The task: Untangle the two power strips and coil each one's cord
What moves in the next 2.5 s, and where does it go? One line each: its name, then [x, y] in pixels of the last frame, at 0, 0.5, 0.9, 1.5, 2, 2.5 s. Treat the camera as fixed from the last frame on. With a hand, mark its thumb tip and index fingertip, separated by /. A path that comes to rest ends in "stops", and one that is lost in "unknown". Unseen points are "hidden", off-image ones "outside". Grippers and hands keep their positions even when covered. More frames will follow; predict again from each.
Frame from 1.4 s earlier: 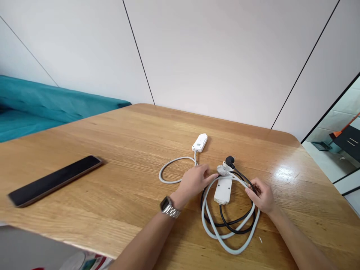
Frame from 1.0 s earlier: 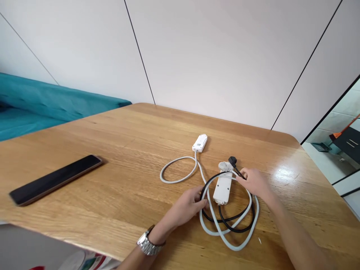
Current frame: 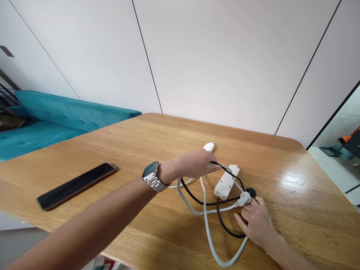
cream power strip with black cord: [227, 182] [224, 184] [224, 183] [224, 172] stops
white power strip with grey cord: [208, 148] [203, 150] [203, 150] [207, 186] [200, 195] [195, 196]
left hand: [220, 165]/[208, 173] [229, 168]/[214, 180] [217, 173]/[219, 177] [224, 128]/[230, 130] [216, 137]/[222, 139] [217, 153]/[222, 157]
right hand: [237, 210]/[241, 219] [236, 165]/[233, 159] [240, 163]/[237, 169] [238, 199]/[234, 185] [242, 200]/[238, 192] [238, 203]/[235, 195]

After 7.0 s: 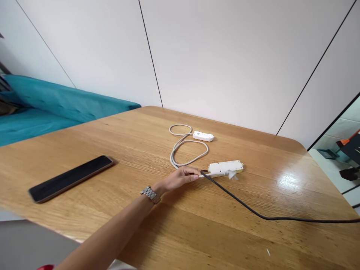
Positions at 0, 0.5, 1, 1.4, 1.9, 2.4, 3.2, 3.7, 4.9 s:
cream power strip with black cord: hidden hidden hidden [219, 169] [232, 168] [222, 169] [222, 169] [234, 166] [243, 172]
left hand: [200, 178]/[202, 180] [174, 161]/[174, 162] [192, 143]/[190, 141] [252, 139]/[266, 154] [206, 124]/[204, 131] [256, 140]/[250, 152] [253, 136]/[249, 151] [204, 125]/[200, 140] [236, 124]/[230, 137]

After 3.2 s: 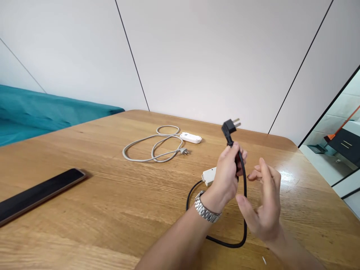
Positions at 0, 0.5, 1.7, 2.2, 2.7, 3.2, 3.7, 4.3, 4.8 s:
cream power strip with black cord: [210, 175] [223, 171] [233, 176] [233, 176] [240, 182] [226, 168] [236, 181] [227, 163] [227, 166]
left hand: [242, 137]/[239, 153] [185, 127]/[179, 145] [222, 125]/[217, 139] [189, 113]/[189, 127] [251, 146]/[237, 163] [271, 167]/[255, 176] [253, 147]/[241, 161] [222, 146]/[213, 156] [224, 154]/[221, 159]
right hand: [242, 190]/[260, 159] [207, 236]/[201, 241] [275, 152]/[273, 164] [251, 192]/[262, 202] [259, 155]/[258, 166] [300, 158]/[248, 154] unknown

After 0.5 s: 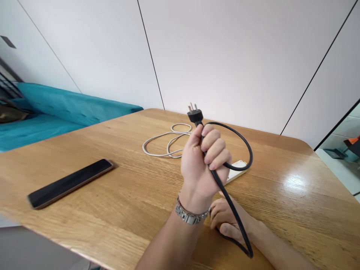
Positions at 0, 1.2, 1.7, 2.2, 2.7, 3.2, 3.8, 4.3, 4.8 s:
cream power strip with black cord: [236, 170] [249, 176] [249, 176] [254, 182] [240, 167] [250, 181] [239, 163] [237, 165] [248, 164]
left hand: [203, 126]/[198, 142] [237, 125]/[232, 138] [206, 112]/[206, 125] [269, 146]/[252, 163] [287, 169]/[268, 177] [267, 148]/[254, 161] [233, 145]/[224, 155] [234, 154]/[231, 158] [241, 150]/[244, 157]
right hand: [219, 231]/[212, 236] [291, 153]/[288, 166] [263, 193]/[275, 204] [272, 156]/[270, 167] [321, 161]/[262, 155] unknown

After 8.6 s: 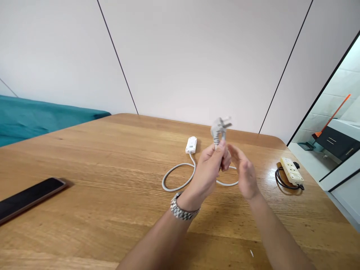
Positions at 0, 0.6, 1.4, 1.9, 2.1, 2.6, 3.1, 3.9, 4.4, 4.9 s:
white power strip with grey cord: [191, 145] [193, 144] [196, 148] [198, 149] [200, 156] [217, 169] [211, 169] [191, 166] [176, 179] [225, 155]
left hand: [228, 140]/[221, 160] [152, 120]/[156, 158] [251, 194]/[238, 201] [214, 169]/[207, 185] [214, 157]/[208, 178] [178, 136]/[170, 162] [189, 164]/[179, 177] [212, 194]/[203, 208] [226, 189]/[216, 204] [188, 124]/[194, 153]
right hand: [245, 160]/[226, 147] [230, 180]/[232, 177] [243, 202]/[241, 192] [225, 205]/[233, 199] [219, 204]/[228, 187] [242, 185]/[240, 190] [248, 182]/[248, 185] [248, 199]/[241, 205] [214, 221]/[217, 229] [224, 207]/[221, 219]

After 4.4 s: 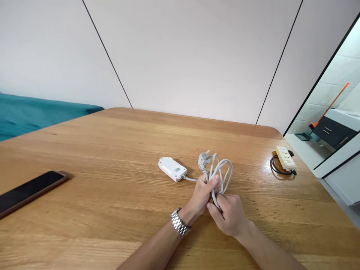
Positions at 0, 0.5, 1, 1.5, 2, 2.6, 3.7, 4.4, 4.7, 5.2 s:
white power strip with grey cord: [172, 169] [220, 144] [203, 172] [209, 168] [215, 175] [217, 181] [220, 177] [226, 175] [225, 177] [218, 167]
left hand: [220, 174]/[212, 189] [177, 111]/[184, 139] [184, 141]/[182, 155] [208, 155]/[202, 164] [216, 159]/[208, 165] [217, 160]/[214, 162] [208, 158]/[206, 154] [216, 162]/[213, 163] [218, 164]/[213, 160] [208, 158]/[202, 153]
right hand: [210, 204]/[214, 211] [219, 192]/[216, 202] [232, 174]/[230, 175] [231, 174]/[229, 177] [227, 175]/[227, 169] [222, 184]/[226, 176] [229, 180]/[229, 174] [233, 178]/[236, 175] [232, 177]/[233, 174] [252, 172]/[237, 166]

